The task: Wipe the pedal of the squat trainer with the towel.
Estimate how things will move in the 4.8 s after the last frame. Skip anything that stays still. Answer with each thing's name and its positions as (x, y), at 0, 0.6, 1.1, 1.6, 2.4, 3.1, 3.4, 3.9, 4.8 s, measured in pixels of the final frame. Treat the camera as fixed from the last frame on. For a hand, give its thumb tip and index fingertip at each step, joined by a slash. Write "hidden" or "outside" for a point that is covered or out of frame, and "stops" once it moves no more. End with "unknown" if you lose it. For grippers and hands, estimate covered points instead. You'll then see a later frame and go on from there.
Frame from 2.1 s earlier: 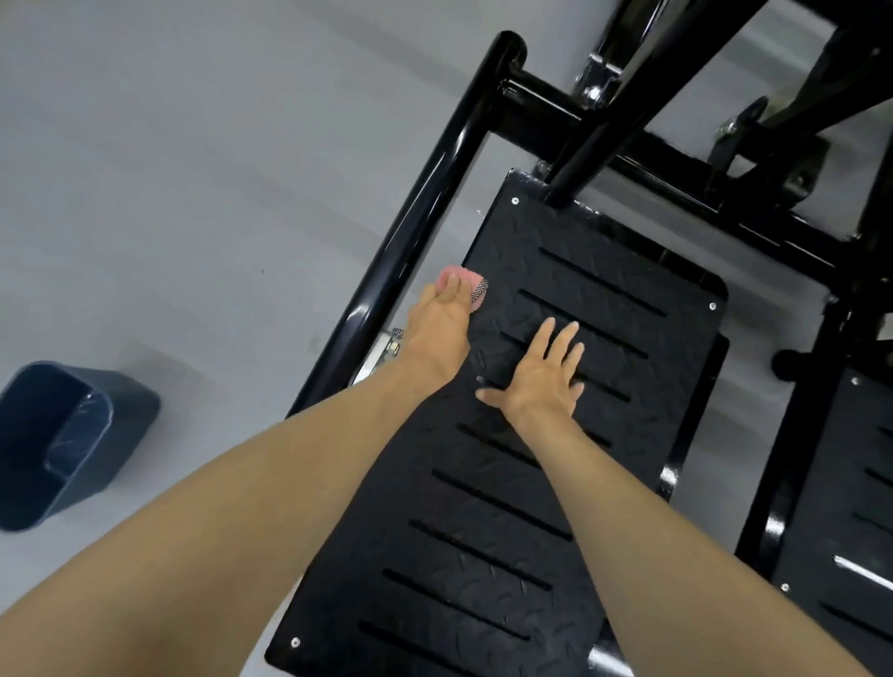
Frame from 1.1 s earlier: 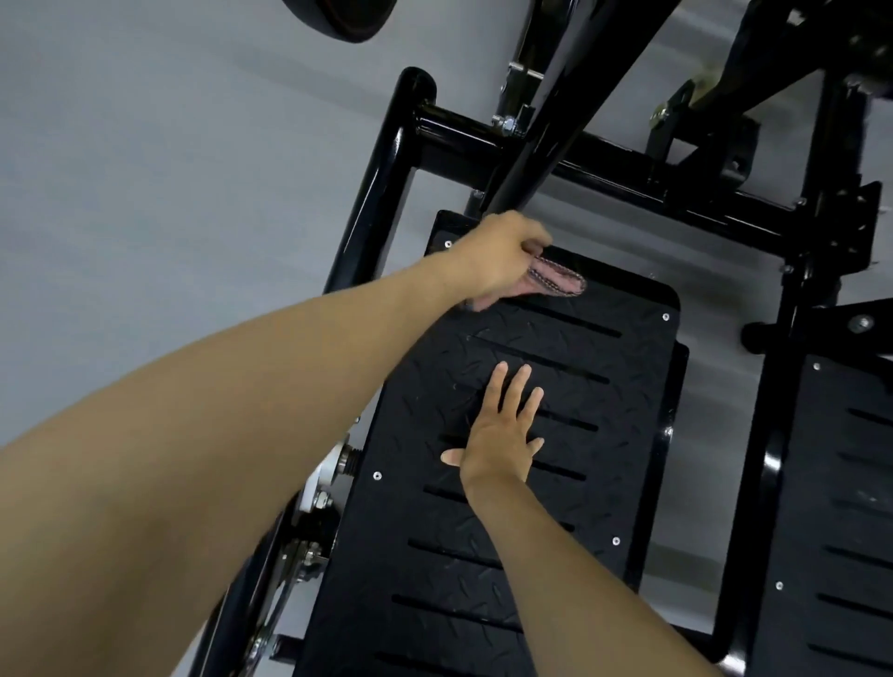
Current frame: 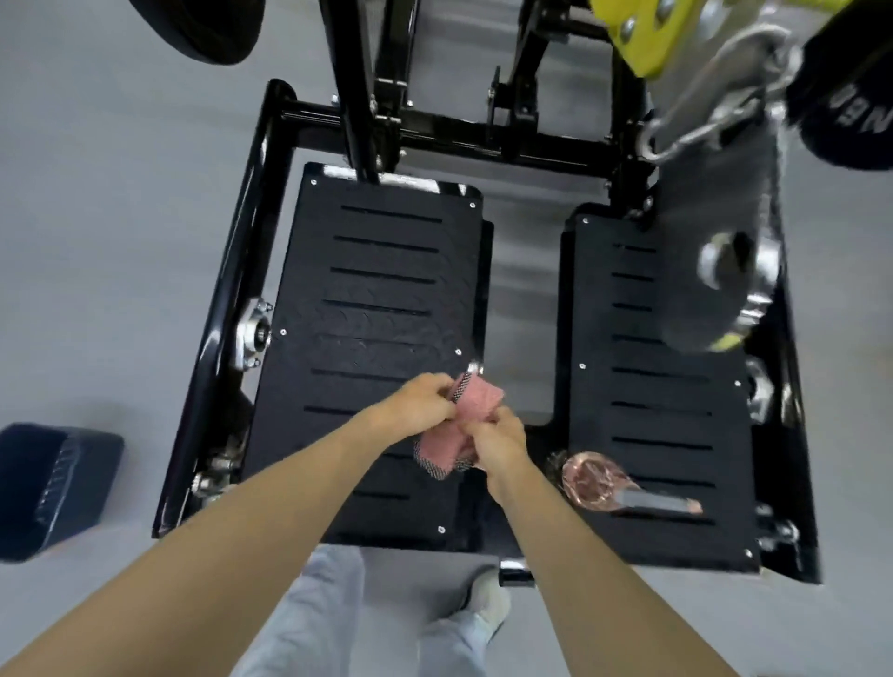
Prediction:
pink towel: (458, 424) (589, 625) (653, 557) (651, 507) (778, 593) (808, 613) (809, 646) (796, 567) (775, 446)
clear pink spray bottle: (603, 483) (646, 509) (725, 508) (750, 459) (799, 531) (789, 642) outside (712, 573) (721, 399)
left hand: (452, 413)/(460, 409) (659, 524)/(650, 487) (732, 460)/(702, 463) (797, 403)/(789, 395) (794, 497)/(779, 473) (771, 601)/(764, 585) (734, 616)/(720, 591) (674, 508)/(660, 492) (664, 355)/(640, 338)
right hand: (457, 426)/(465, 414) (583, 561)/(588, 541) (686, 516)/(659, 526) (707, 438)/(667, 426) (763, 548)/(755, 552) (811, 563)/(813, 555) (809, 594)/(797, 583) unknown

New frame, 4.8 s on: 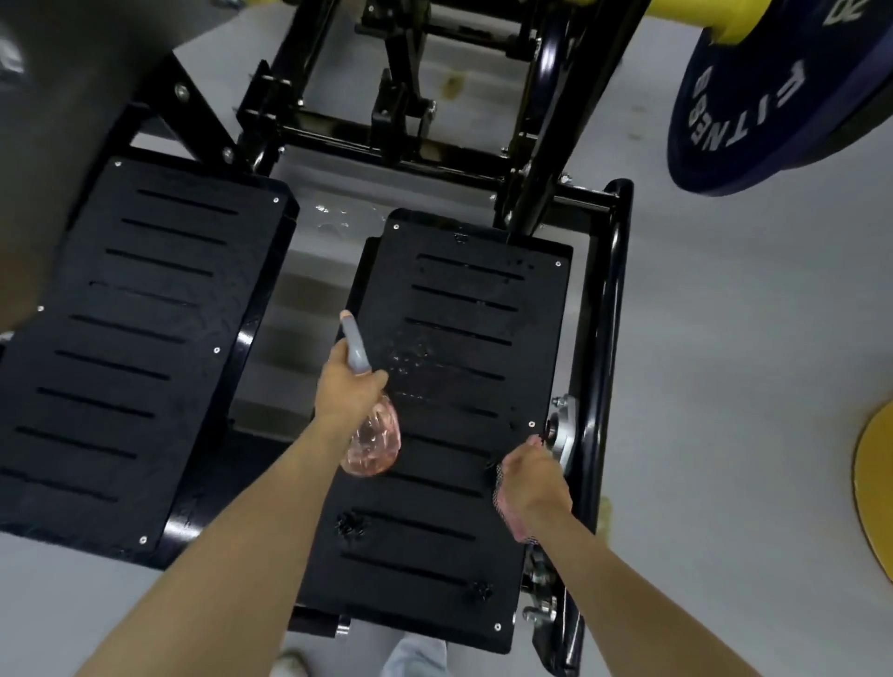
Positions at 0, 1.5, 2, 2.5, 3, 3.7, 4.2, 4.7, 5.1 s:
pink towel: (509, 500) (376, 489) (426, 348) (394, 213) (486, 245) (485, 244) (441, 234) (526, 256) (559, 300)
clear pink spray bottle: (368, 430) (277, 420) stops
left hand: (380, 375)/(365, 353) (389, 473)/(393, 474) (439, 316)/(423, 315) (392, 226)/(384, 222) (470, 271)/(495, 232) (467, 277)/(490, 234) (441, 272)/(443, 225) (500, 279)/(535, 244) (554, 323)/(589, 302)
right hand: (526, 460)/(518, 461) (382, 480)/(386, 461) (492, 362)/(515, 349) (502, 344)/(545, 280) (507, 346)/(545, 279) (507, 347)/(544, 281) (509, 347)/(544, 280) (518, 338)/(565, 308) (544, 358)/(557, 334)

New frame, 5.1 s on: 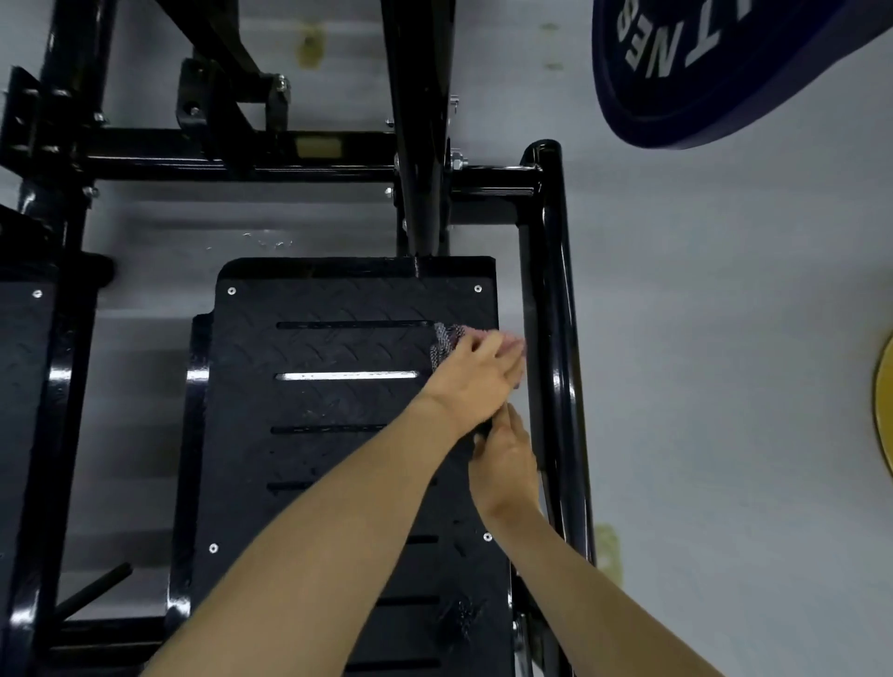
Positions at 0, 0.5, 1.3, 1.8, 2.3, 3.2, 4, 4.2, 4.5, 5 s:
pink towel: (488, 345) (487, 371) (344, 339) (382, 361) (241, 358) (346, 423) (361, 380) (387, 383) (489, 399) (488, 468)
left hand: (489, 379)/(530, 339) (469, 407)/(512, 356) (314, 398)/(338, 324) (365, 409)/(399, 350) (252, 422)/(235, 348) (332, 467)/(361, 399) (329, 429)/(366, 363) (373, 445)/(385, 368) (446, 414)/(509, 385) (446, 496)/(513, 470)
right hand: (485, 435)/(497, 391) (445, 451)/(498, 398) (444, 477)/(474, 375) (445, 476)/(465, 376) (446, 478)/(465, 376) (445, 481)/(463, 375) (440, 482)/(503, 411) (477, 473)/(506, 428) (506, 477)/(494, 455) (515, 519)/(508, 500)

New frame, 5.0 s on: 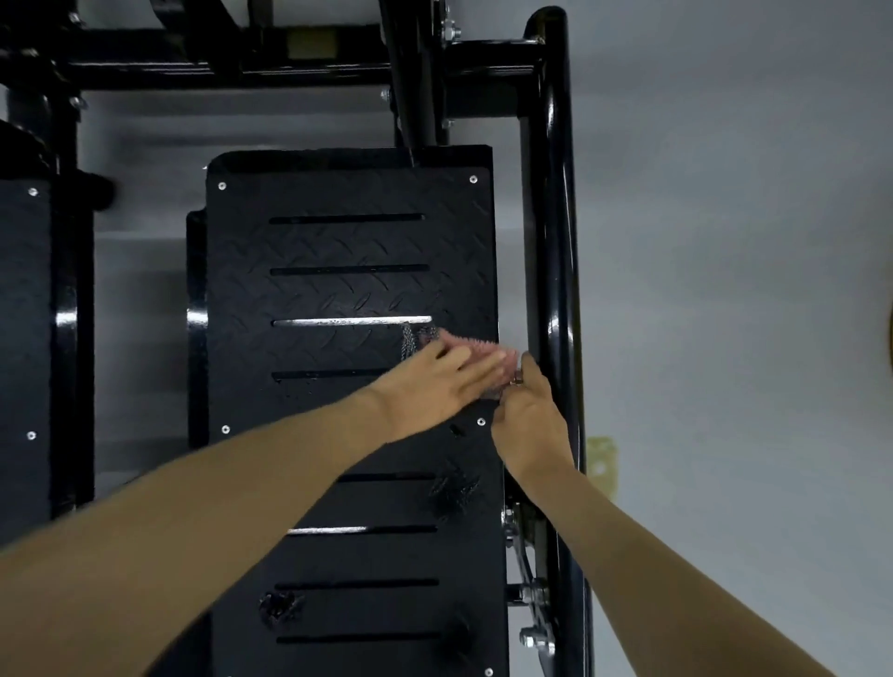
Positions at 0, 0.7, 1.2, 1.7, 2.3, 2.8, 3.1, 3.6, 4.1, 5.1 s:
pink towel: (481, 357) (458, 362) (455, 366) (266, 345) (207, 362) (311, 393) (244, 390) (316, 372) (480, 400) (480, 485)
left hand: (441, 384)/(506, 358) (406, 390)/(477, 351) (445, 417)/(484, 363) (286, 412)/(266, 329) (223, 424)/(197, 351) (284, 443)/(310, 378) (262, 445)/(239, 383) (300, 435)/(311, 363) (427, 418)/(504, 390) (441, 517)/(500, 477)
right hand: (508, 405)/(502, 392) (496, 446)/(504, 400) (470, 456)/(485, 386) (457, 459)/(482, 392) (458, 462)/(483, 392) (460, 469)/(482, 388) (454, 469)/(481, 390) (467, 472)/(490, 407) (514, 488)/(514, 437) (519, 536)/(512, 497)

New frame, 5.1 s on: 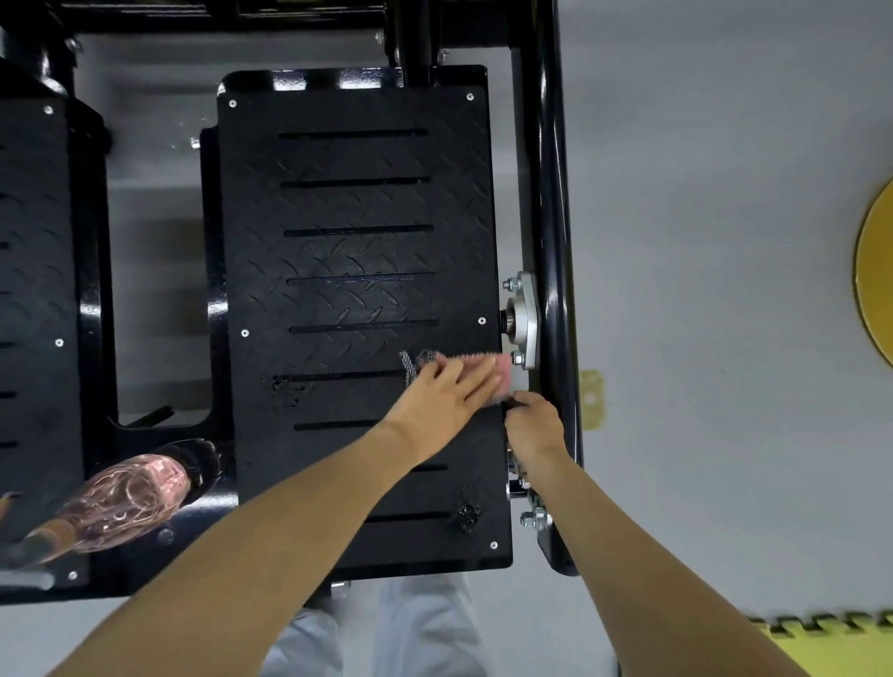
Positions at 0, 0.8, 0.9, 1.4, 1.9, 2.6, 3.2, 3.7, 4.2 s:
pink towel: (483, 374) (449, 352) (434, 355) (223, 356) (251, 353) (277, 379) (407, 420) (473, 407) (492, 430)
left hand: (448, 405)/(501, 365) (442, 400)/(463, 337) (420, 395)/(449, 341) (233, 418)/(215, 350) (239, 410)/(246, 335) (252, 439)/(274, 365) (383, 446)/(425, 410) (447, 439)/(494, 395) (459, 466)/(517, 425)
right hand: (519, 418)/(511, 391) (472, 424)/(482, 360) (465, 427)/(481, 361) (441, 418)/(463, 348) (445, 420)/(461, 347) (464, 438)/(485, 368) (474, 485)/(497, 427) (507, 492)/(500, 452) (529, 482)/(509, 477)

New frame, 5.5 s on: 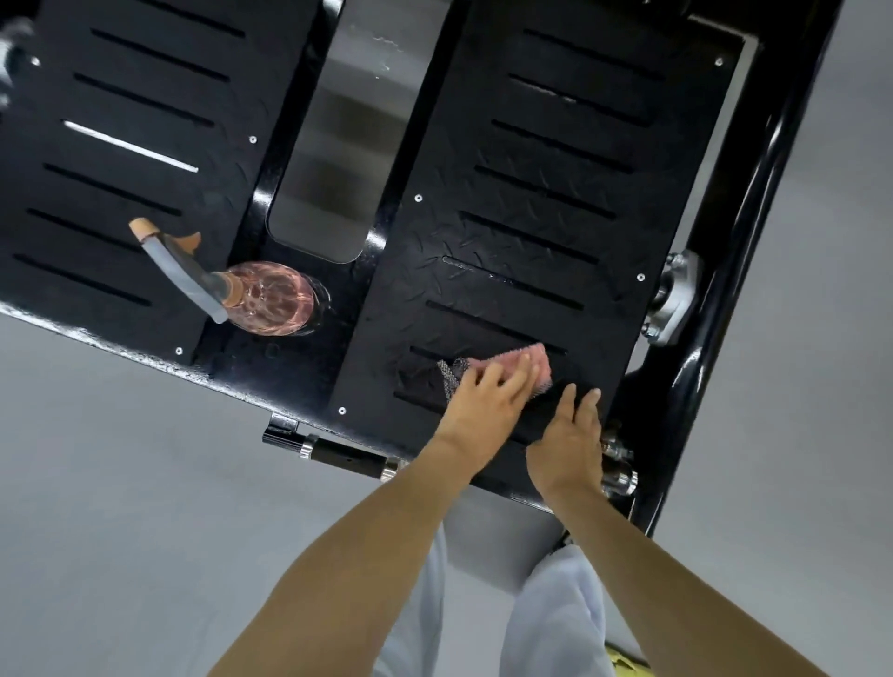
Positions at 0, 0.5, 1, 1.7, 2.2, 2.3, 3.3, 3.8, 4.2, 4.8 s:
pink towel: (519, 367) (372, 302) (370, 343) (405, 354) (570, 418) (576, 351) (489, 439) (563, 465) (383, 413) (314, 375)
left hand: (505, 406)/(536, 355) (371, 360)/(366, 293) (347, 403)/(366, 333) (381, 411)/(401, 343) (530, 447)/(573, 413) (533, 384)/(573, 335) (450, 521)/(489, 446) (534, 548)/(560, 482) (394, 475)/(382, 409) (305, 436)/(309, 367)
right hand: (541, 441)/(580, 382) (522, 436)/(552, 374) (539, 460)/(574, 398) (577, 482)/(606, 417) (610, 483)/(621, 421) (604, 481)/(619, 423) (601, 507)/(594, 436) (586, 496)/(599, 436) (574, 504)/(576, 432) (517, 477)/(527, 408)

